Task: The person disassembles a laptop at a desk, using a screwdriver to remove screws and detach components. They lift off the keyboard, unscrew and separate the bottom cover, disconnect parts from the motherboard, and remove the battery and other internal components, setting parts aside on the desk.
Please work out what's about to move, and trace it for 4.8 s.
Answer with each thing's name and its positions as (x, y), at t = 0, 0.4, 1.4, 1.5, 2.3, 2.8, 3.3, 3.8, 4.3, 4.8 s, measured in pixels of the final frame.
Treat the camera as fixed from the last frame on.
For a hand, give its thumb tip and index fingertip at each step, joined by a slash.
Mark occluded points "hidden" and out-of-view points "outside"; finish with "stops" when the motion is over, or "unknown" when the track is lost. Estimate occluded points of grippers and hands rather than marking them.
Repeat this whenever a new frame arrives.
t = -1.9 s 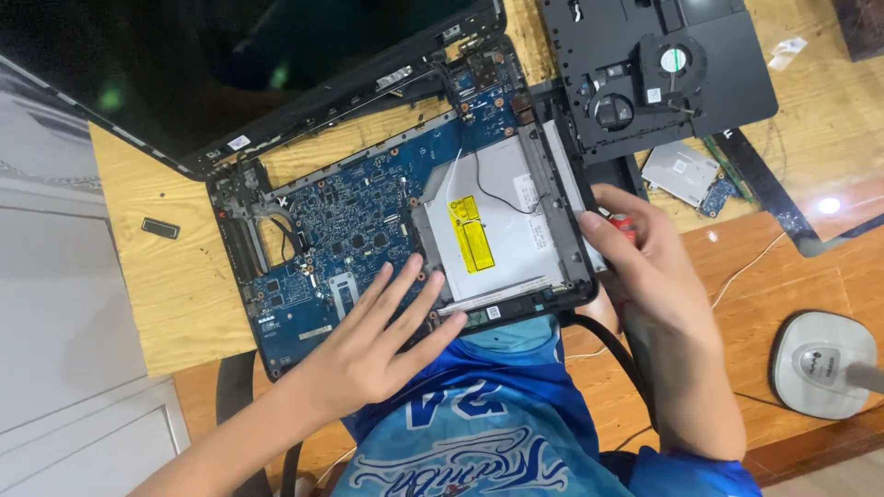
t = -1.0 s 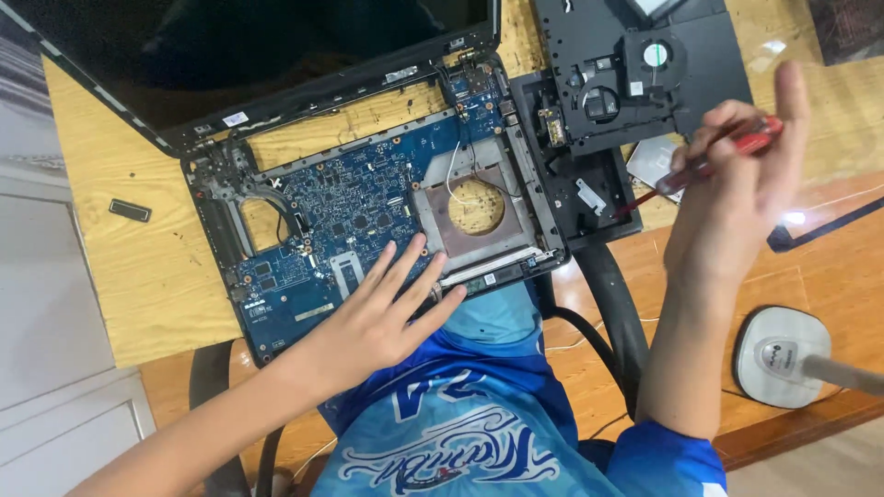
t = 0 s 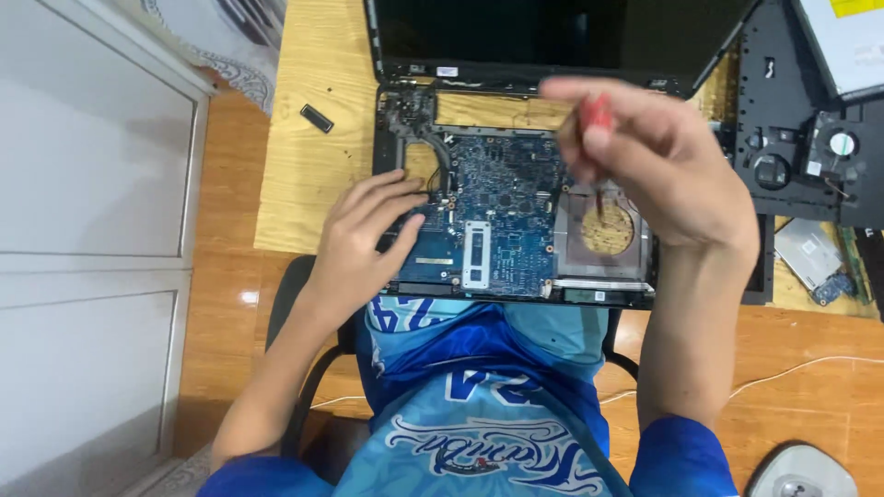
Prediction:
red-handled screwdriver: (595, 138) (550, 155) (640, 272) (654, 265) (615, 332) (590, 364) (533, 362) (560, 326) (610, 385) (579, 379)
left hand: (422, 220)/(422, 200) (460, 200)/(453, 140) (438, 260)/(431, 217) (449, 260)/(442, 211) (451, 249)/(452, 223) (498, 337)/(517, 310) (500, 342)/(521, 311) (494, 340)/(523, 313) (502, 336)/(516, 320) (497, 336)/(507, 317)
right hand: (581, 160)/(539, 123) (545, 155)/(552, 132) (647, 292)/(670, 259) (678, 276)/(688, 256) (635, 337)/(651, 320) (591, 373)/(602, 364) (525, 402)/(518, 408) (538, 352)/(528, 349) (615, 386)/(621, 391) (578, 380)/(584, 386)

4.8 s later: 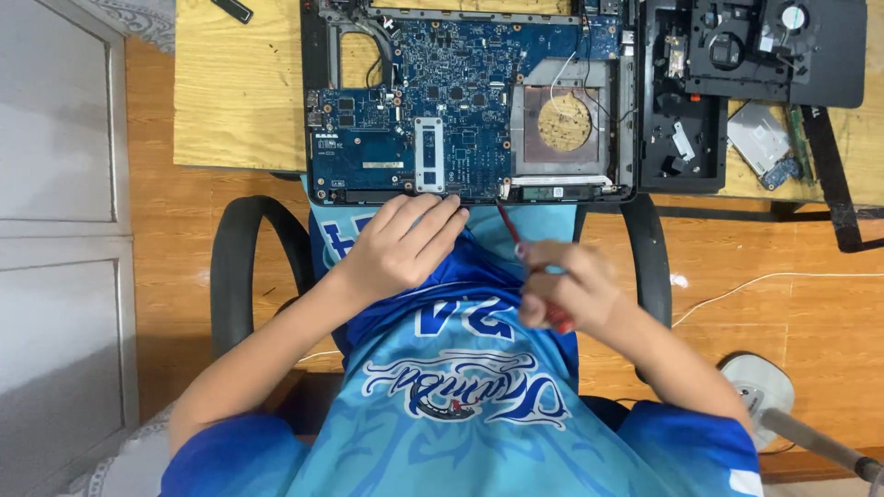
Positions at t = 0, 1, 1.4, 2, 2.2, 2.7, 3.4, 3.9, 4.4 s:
red-handled screwdriver: (532, 268) (497, 265) (496, 265) (555, 189) outside outside outside outside outside
blue laptop motherboard: (446, 101) (456, 83) (459, 93) stops
left hand: (449, 233)/(458, 210) (469, 237)/(478, 194) (454, 235)/(455, 207) (424, 191)/(396, 109) (354, 15)/outside outside (359, 21)/outside outside outside
right hand: (531, 270)/(537, 274) (471, 309)/(490, 295) (472, 310)/(487, 294) (532, 235)/(549, 214) outside outside outside outside outside

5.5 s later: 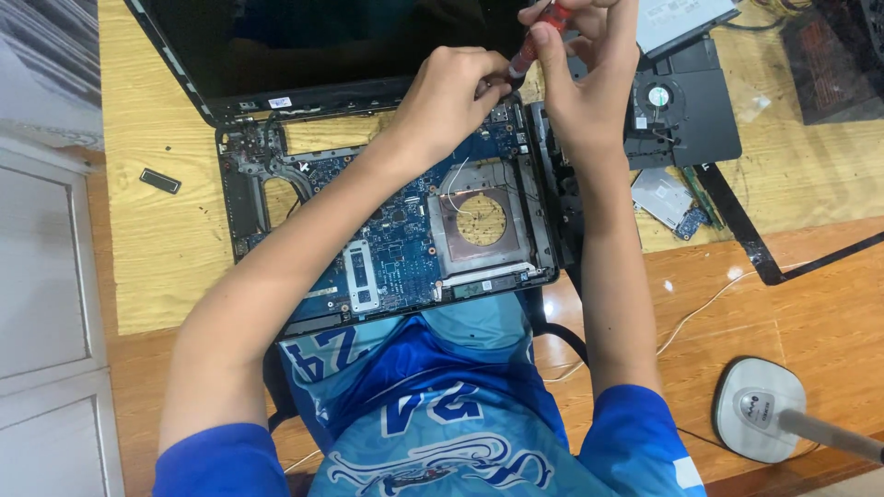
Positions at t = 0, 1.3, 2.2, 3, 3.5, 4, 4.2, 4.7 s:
red-handled screwdriver: (533, 41) (550, 32) (534, 30) (539, 39) (531, 43) (546, 20) (551, 17) (576, 23)
left hand: (509, 87)/(505, 79) (517, 93)/(527, 61) (506, 86)/(529, 38) (493, 69)/(514, 49) (511, 88)/(521, 48) (477, 126)/(488, 115) (472, 131)/(491, 110) (488, 120)/(489, 112)
right hand: (536, 24)/(562, 7) (535, 21)/outside (537, 39)/outside (535, 42)/outside (527, 45)/outside (542, 35)/outside (546, 26)/outside (572, 17)/outside

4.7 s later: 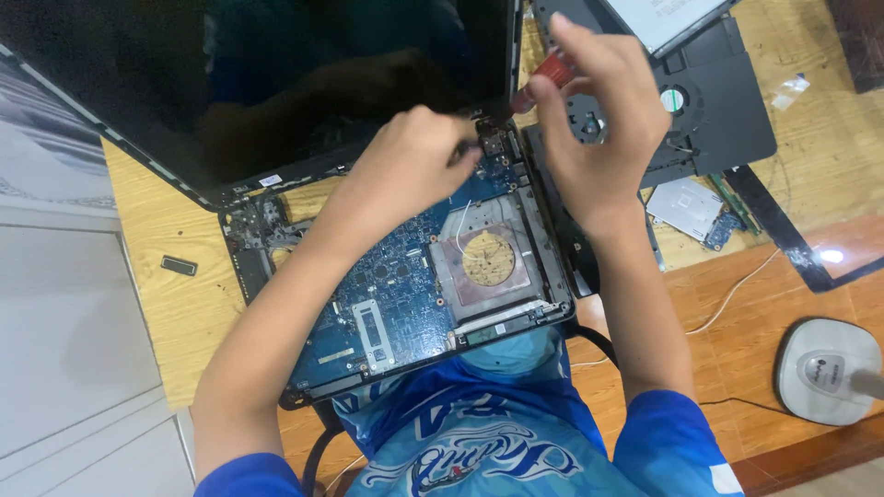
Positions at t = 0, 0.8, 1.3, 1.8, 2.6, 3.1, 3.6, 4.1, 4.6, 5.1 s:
red-handled screwdriver: (543, 80) (685, 206) (711, 223) (492, 201) (294, 234) (337, 244) (307, 268) (228, 230) (163, 207) (161, 191)
left hand: (474, 166)/(475, 155) (566, 222)/(570, 205) (581, 229)/(578, 215) (446, 259)/(456, 221) (277, 308)/(279, 272) (242, 341)/(216, 336) (242, 328)/(222, 337) (245, 287)/(239, 267) (201, 244)/(194, 229) (209, 224)/(202, 206)
right hand: (540, 68)/(556, 23) (695, 185)/(742, 171) (705, 201)/(769, 189) (492, 199)/(521, 160) (245, 270)/(260, 256) (344, 215)/(327, 229) (323, 242)/(313, 253) (199, 263)/(211, 245) (158, 255)/(146, 230) (146, 225)/(112, 200)

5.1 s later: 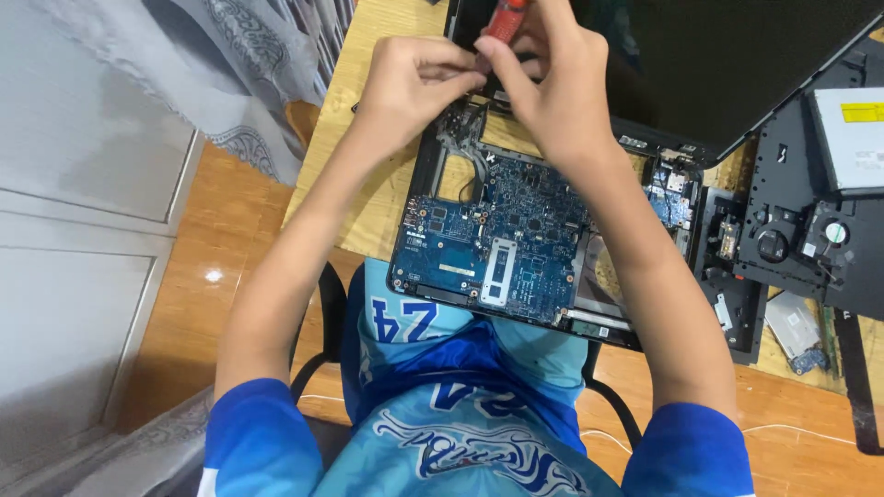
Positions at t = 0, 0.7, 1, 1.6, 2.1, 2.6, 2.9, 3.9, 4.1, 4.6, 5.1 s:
red-handled screwdriver: (500, 28) (498, 35) (496, 36) (497, 48) (483, 47) (490, 51) (483, 49) (469, 99) (483, 46) (477, 48) (486, 44)
left hand: (479, 81)/(482, 65) (477, 87)/(475, 76) (476, 89)/(473, 79) (484, 96)/(474, 83) (478, 104)/(470, 87) (460, 114)/(461, 100) (446, 127)/(450, 116) (450, 122)/(449, 114) (453, 123)/(451, 113) (457, 124)/(449, 115) (451, 120)/(449, 115)
right hand: (484, 42)/(505, 2) (486, 48)/(503, 12) (488, 49)/(497, 13) (475, 58)/(489, 36) (443, 59)/(472, 38) (485, 47)/(486, 27) (482, 49)/(498, 45) (459, 36)/(490, 47) (480, 39)/(490, 49) (469, 54)/(485, 50) (479, 36)/(495, 46)

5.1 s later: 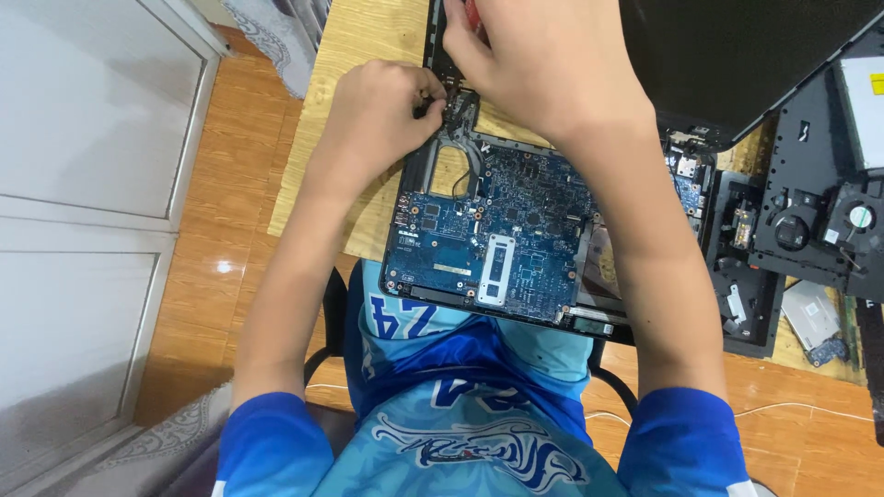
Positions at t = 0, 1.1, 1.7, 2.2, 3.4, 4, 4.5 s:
red-handled screwdriver: (471, 14) (689, 141) outside (628, 45) (514, 40) (509, 41) (516, 39)
left hand: (440, 100)/(437, 94) (515, 114)/(504, 110) (753, 270)/(760, 258) (458, 125)/(460, 103) (488, 214)/(494, 177) stops
right hand: (463, 5)/(480, 16) (712, 129)/(714, 121) outside (705, 16)/(663, 34) (510, 40)/(517, 22) (492, 46)/(507, 17) (498, 45)/(510, 26)

